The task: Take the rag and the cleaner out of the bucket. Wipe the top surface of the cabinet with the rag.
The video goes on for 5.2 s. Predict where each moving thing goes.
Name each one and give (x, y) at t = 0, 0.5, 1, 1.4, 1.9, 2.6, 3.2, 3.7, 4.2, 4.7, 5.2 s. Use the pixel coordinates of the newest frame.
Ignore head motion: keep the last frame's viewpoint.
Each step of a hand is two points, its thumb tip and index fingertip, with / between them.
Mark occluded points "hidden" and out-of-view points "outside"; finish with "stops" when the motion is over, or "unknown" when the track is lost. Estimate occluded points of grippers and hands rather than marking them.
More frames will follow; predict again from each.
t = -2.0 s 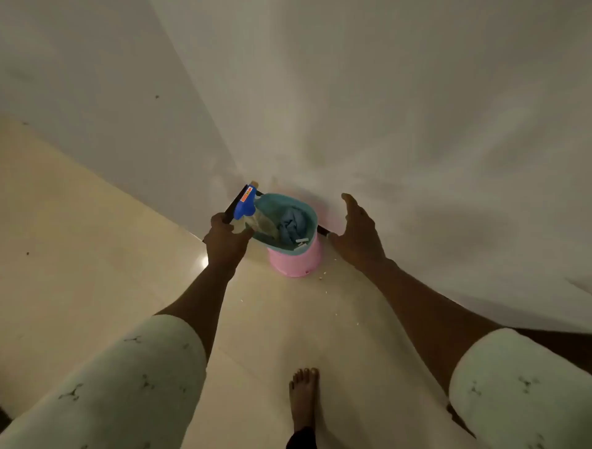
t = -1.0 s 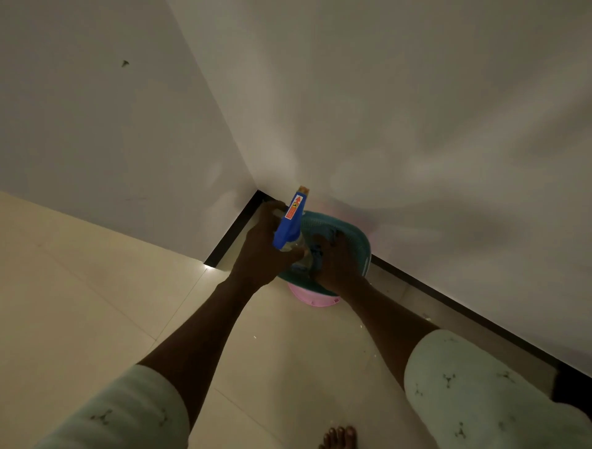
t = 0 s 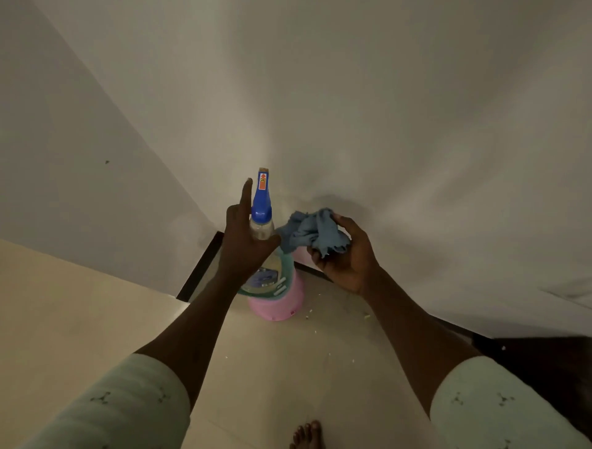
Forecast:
clear spray bottle with blue nozzle: (264, 248) (514, 357) outside outside outside outside outside outside outside outside outside
blue rag: (314, 232) outside outside outside outside outside outside outside outside outside outside
left hand: (283, 235)/(249, 186) (560, 347)/(545, 261) outside outside outside outside outside outside outside outside outside
right hand: (333, 220)/(313, 221) outside/(591, 313) outside outside outside outside outside outside outside outside outside

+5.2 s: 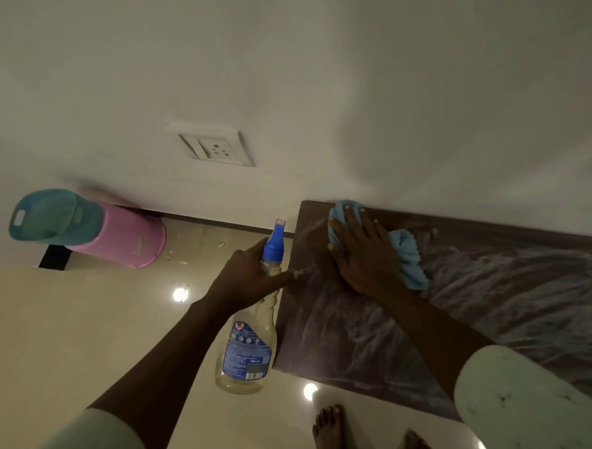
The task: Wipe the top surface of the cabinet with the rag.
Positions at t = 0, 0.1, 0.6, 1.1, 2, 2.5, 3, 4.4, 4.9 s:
clear spray bottle with blue nozzle: (254, 321) (254, 317) (253, 306) (251, 321) (258, 398) (242, 435) (246, 435) (474, 385) outside
blue rag: (377, 243) (358, 260) (353, 237) (367, 232) (373, 277) (341, 309) (356, 338) outside outside
left hand: (297, 270)/(281, 254) (297, 266)/(282, 252) (295, 257)/(282, 241) (290, 268)/(271, 245) (287, 332)/(271, 316) (264, 371)/(248, 358) (275, 372)/(260, 357) (530, 324)/(502, 303) (548, 445)/(526, 409)
right hand: (334, 245)/(336, 218) (310, 272)/(309, 245) (301, 256)/(289, 230) (324, 235)/(321, 212) (330, 281)/(329, 258) (302, 321)/(305, 292) (326, 346)/(323, 322) outside outside

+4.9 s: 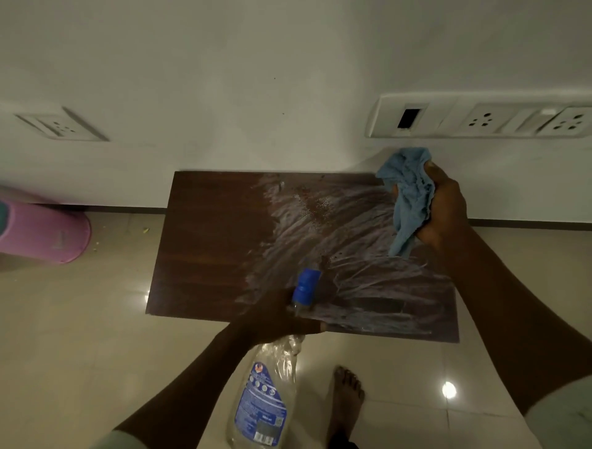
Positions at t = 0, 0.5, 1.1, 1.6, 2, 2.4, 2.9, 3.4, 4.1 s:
clear spray bottle with blue nozzle: (276, 366) (224, 308) (196, 275) (194, 270) (199, 275) (199, 285) (198, 316) (198, 327) (258, 318)
blue rag: (409, 193) (351, 229) (334, 215) (301, 204) (284, 204) (311, 220) (324, 276) (277, 288) (326, 264)
left hand: (320, 324)/(316, 304) (257, 259)/(248, 257) (227, 214)/(224, 226) (221, 209)/(222, 219) (221, 215)/(225, 223) (227, 223)/(227, 231) (224, 254)/(224, 259) (226, 265)/(228, 268) (299, 260)/(290, 253)
right hand: (417, 161)/(401, 159) (351, 200)/(350, 190) (311, 206)/(312, 186) (277, 199)/(278, 179) (259, 195)/(259, 180) (290, 218)/(289, 200) (306, 273)/(307, 250) (263, 301)/(252, 273) (329, 243)/(328, 227)

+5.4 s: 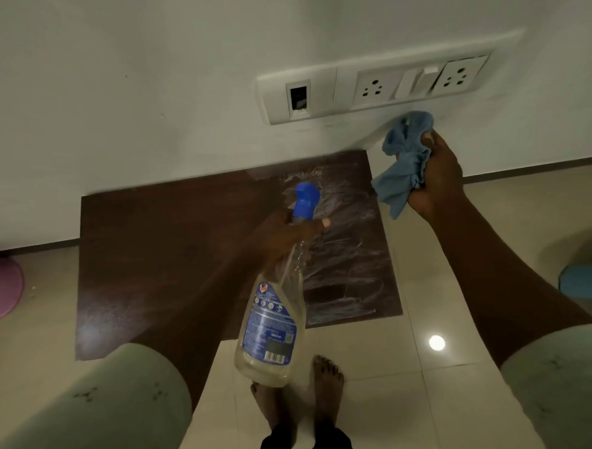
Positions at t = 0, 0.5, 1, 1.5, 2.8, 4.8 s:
clear spray bottle with blue nozzle: (280, 292) (248, 370) (214, 280) (217, 285) (229, 274) (174, 330)
blue rag: (405, 162) (400, 179) (341, 211) (325, 250) (336, 209) (329, 248)
left hand: (326, 224)/(313, 228) (322, 324)/(300, 308) (251, 230)/(244, 231) (250, 222)/(243, 228) (256, 212)/(257, 220) (182, 253)/(197, 257)
right hand: (426, 128)/(400, 132) (414, 150)/(398, 152) (321, 217)/(324, 195) (298, 259)/(303, 229) (318, 214)/(322, 187) (310, 249)/(321, 223)

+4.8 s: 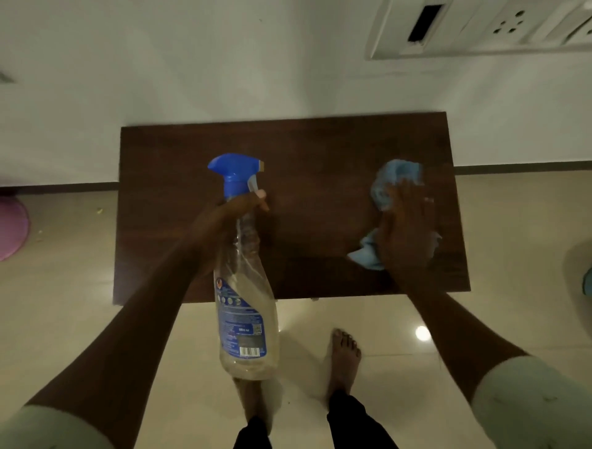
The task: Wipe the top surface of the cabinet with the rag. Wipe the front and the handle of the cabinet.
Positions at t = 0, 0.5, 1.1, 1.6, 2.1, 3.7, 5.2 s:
clear spray bottle with blue nozzle: (244, 278) (153, 288) (107, 274) (64, 289) (33, 313) hidden (178, 400)
blue rag: (396, 213) (230, 245) (190, 191) (176, 175) (123, 205) hidden (210, 304)
left hand: (261, 193)/(269, 201) (172, 206)/(187, 206) (132, 194)/(148, 195) (81, 206)/(104, 211) (37, 226)/(62, 230) unknown
right hand: (377, 211)/(388, 186) (176, 250)/(177, 218) (170, 196)/(167, 165) (158, 178)/(161, 151) (112, 222)/(102, 192) unknown

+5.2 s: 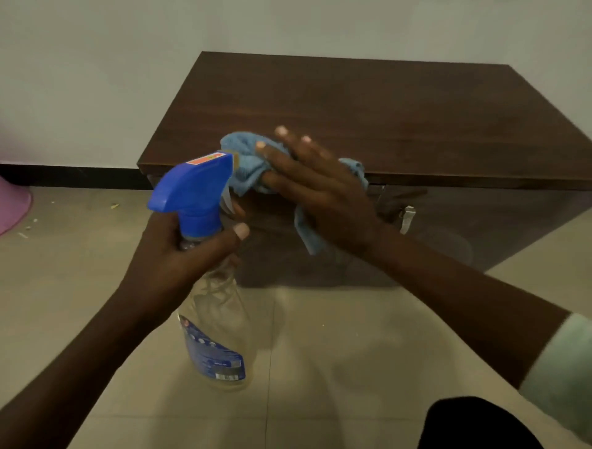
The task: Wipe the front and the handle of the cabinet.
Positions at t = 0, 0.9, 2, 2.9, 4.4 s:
clear spray bottle with blue nozzle: (210, 298) (300, 331) (282, 308) (304, 295) (285, 298)
blue rag: (282, 174) (465, 116) (363, 246) (346, 263) (322, 253)
left hand: (240, 234)/(232, 220) (354, 292)/(329, 283) (323, 262)/(306, 258) (339, 252)/(329, 239) (319, 258)/(311, 246)
right hand: (293, 174)/(269, 159) (487, 100)/(485, 71) (381, 247)/(372, 229) (357, 248)/(356, 223) (333, 247)/(319, 234)

